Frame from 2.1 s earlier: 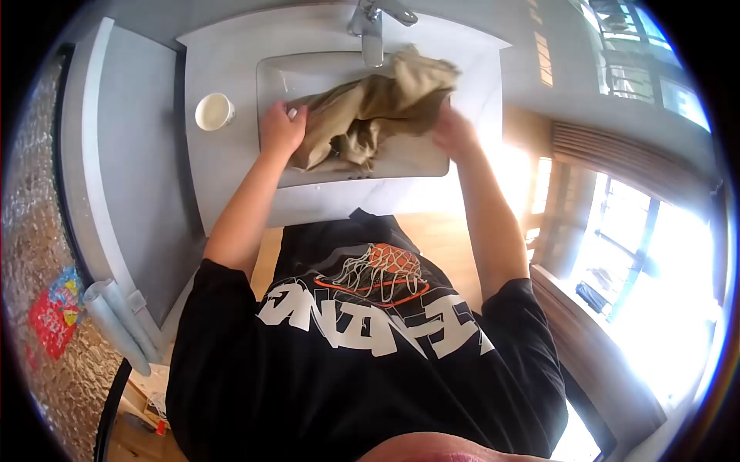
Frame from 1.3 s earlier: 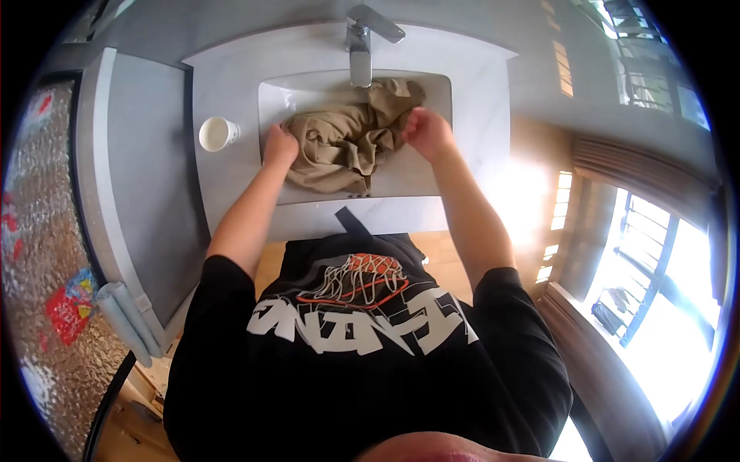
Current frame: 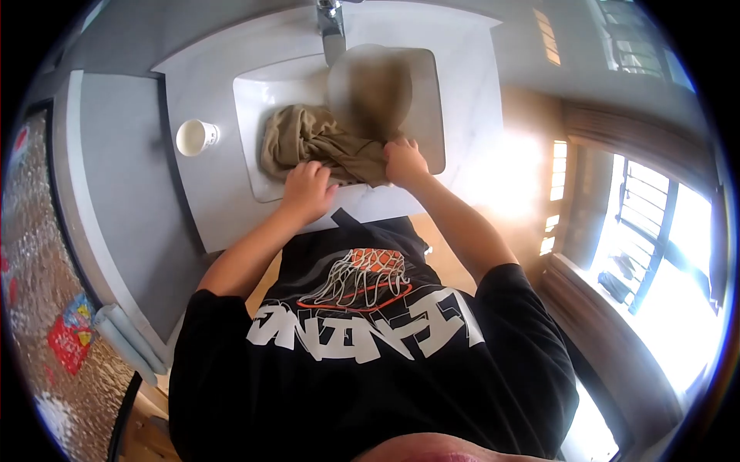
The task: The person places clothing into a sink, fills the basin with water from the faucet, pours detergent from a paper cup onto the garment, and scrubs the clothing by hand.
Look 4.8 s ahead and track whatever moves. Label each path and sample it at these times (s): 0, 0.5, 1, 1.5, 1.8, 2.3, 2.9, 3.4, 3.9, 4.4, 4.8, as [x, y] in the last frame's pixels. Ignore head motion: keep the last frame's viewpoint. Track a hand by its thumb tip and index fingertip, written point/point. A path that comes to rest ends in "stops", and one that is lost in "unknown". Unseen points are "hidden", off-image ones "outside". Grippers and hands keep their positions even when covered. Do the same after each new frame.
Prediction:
khaki garment: [341, 139] [342, 136] [346, 150] [342, 156] [350, 160] [347, 154] [363, 165] [371, 165] [349, 144] [340, 131] [342, 131]
left hand: [335, 188]/[328, 176] [326, 187]/[315, 193] [328, 188]/[311, 195] [375, 246]/[372, 240] [374, 234]/[367, 234] [370, 229]/[363, 229] [378, 226]/[369, 227] [380, 217]/[376, 206] [320, 134]/[305, 116] [323, 122]/[308, 107] [302, 122]/[299, 96]
right hand: [391, 159]/[389, 154] [383, 173]/[396, 173] [386, 172]/[392, 167] [387, 164]/[391, 151] [391, 176]/[396, 171] [391, 173]/[395, 174] [384, 193]/[398, 181] [396, 172]/[396, 162] [366, 135]/[378, 123] [387, 105]/[388, 93] [379, 118]/[387, 101]

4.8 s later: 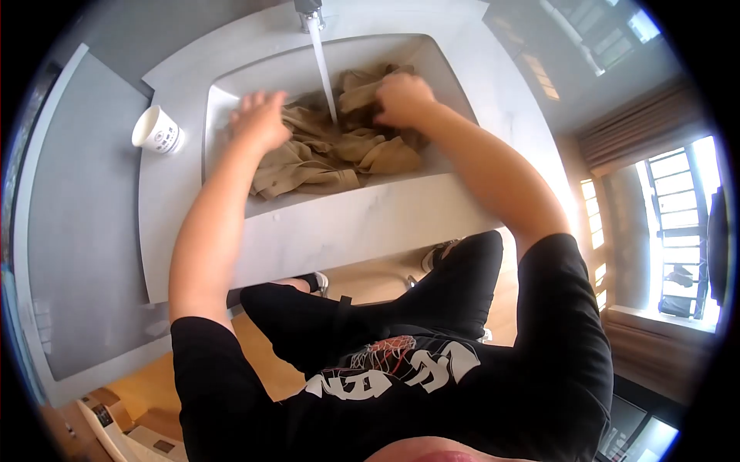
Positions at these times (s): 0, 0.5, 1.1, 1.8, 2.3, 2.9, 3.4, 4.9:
khaki garment: [335, 144] [340, 154] [333, 157] [300, 166] [300, 166] [320, 153] stops
white paper cup: [157, 132] [157, 132] [157, 132] [157, 132] [160, 118] [347, 92] [325, 109] [285, 85]
left hand: [281, 128]/[279, 97] [321, 157]/[323, 137] [308, 152]/[300, 140] [305, 136]/[307, 109] [306, 143]/[307, 114] [340, 133]/[328, 70] [336, 135]/[323, 90] [295, 114]/[267, 90]
right hand: [380, 119]/[388, 99] [357, 129]/[346, 100] [362, 133]/[360, 120] [166, 154]/[186, 96] [154, 150]/[169, 95] [353, 129]/[364, 63] [355, 106]/[357, 104] [328, 40]/[329, 36]

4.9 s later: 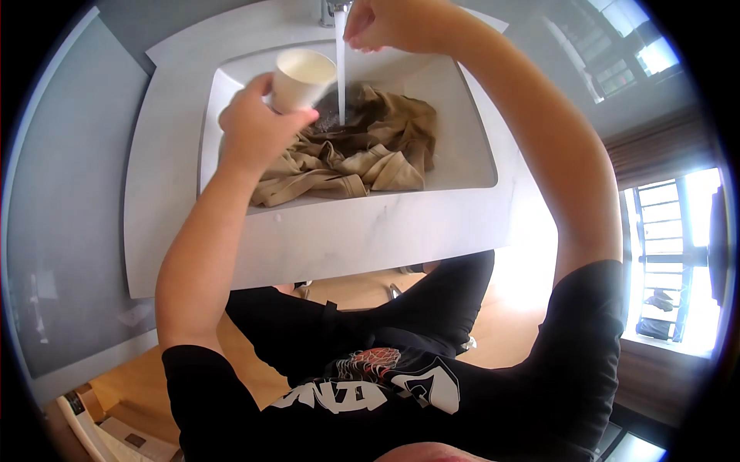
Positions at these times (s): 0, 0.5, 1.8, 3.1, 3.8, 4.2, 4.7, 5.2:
white paper cup: [302, 80] [275, 71] [275, 69] [278, 70] [278, 69] [278, 70] [274, 70] [269, 71]
left hand: [310, 112]/[282, 82] [292, 98]/[258, 76] stops
right hand: [361, 39]/[361, 35] [377, 34]/[375, 32] [371, 75]/[375, 71] [367, 83]/[370, 85] [345, 91]/[348, 93] [333, 89]/[334, 94] [339, 93]/[336, 98] [367, 89]/[374, 87]

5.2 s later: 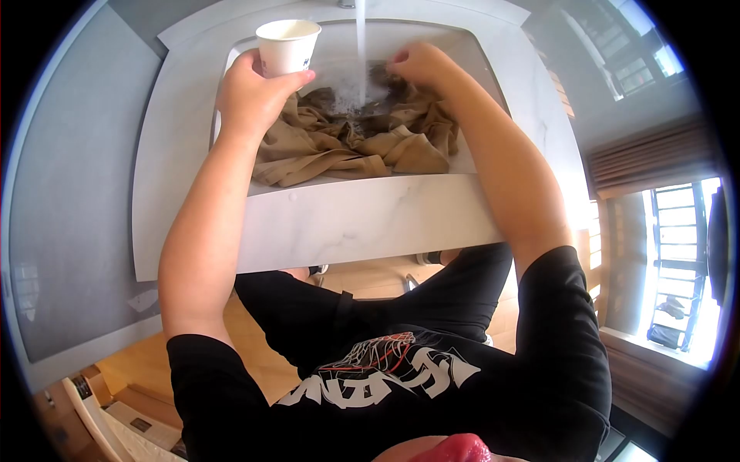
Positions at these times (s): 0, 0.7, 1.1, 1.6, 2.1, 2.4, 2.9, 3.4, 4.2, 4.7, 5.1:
khaki garment: [358, 136] [357, 138] [357, 135] [354, 140] [353, 141] [351, 140] [350, 141] [350, 143] [351, 143] [348, 142] [337, 141]
white paper cup: [287, 47] [288, 47] [288, 48] [287, 47] [287, 46] [287, 47] hidden hidden [287, 45] [281, 43] [232, 39]
right hand: [388, 70]/[396, 69] [395, 103]/[395, 90] [401, 76]/[407, 71] [388, 96]/[370, 83] [370, 117]/[374, 90] [371, 117]/[375, 92] [374, 115]/[372, 96] [380, 113]/[374, 91] stops

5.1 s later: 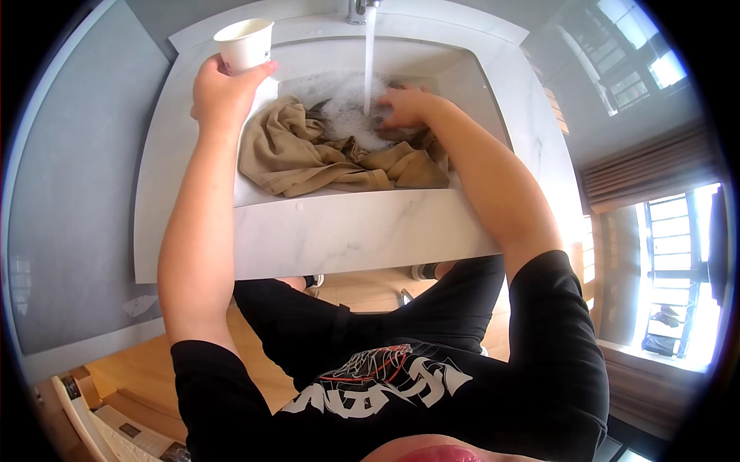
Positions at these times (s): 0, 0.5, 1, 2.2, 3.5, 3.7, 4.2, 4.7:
white paper cup: [245, 46] [203, 60] [199, 65] [199, 66] [198, 67] [198, 67] [197, 67] [201, 72]
left hand: [271, 65]/[238, 58] [229, 73]/[202, 75] [226, 79]/[198, 83] [225, 70]/[179, 82] [221, 68]/[173, 80] unknown
right hand: [381, 128]/[377, 103] [381, 130]/[378, 104] [382, 130]/[378, 103] [383, 129]/[379, 104] [383, 130]/[379, 103] [382, 130]/[378, 103] [385, 129]/[382, 91] [381, 131]/[382, 88]

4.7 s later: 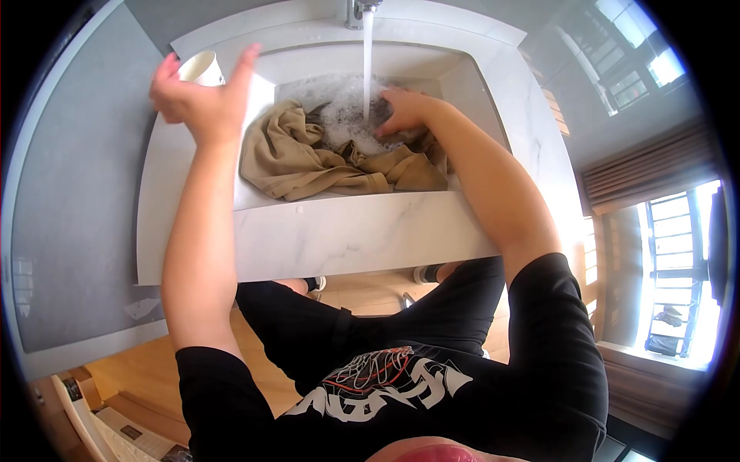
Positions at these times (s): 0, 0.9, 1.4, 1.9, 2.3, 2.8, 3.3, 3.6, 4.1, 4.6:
khaki garment: [340, 159] [358, 141] [349, 154] stops
left hand: [249, 53]/[169, 60] [317, 126]/[314, 111] [327, 139]/[312, 115] [326, 142]/[310, 122] stops
right hand: [381, 134]/[381, 92] [381, 88]/[376, 71] [368, 142]/[368, 113] [369, 107]/[387, 110] [373, 116]/[377, 92] [375, 146]/[363, 103] [383, 140]/[385, 101] [383, 140]/[386, 105] stops

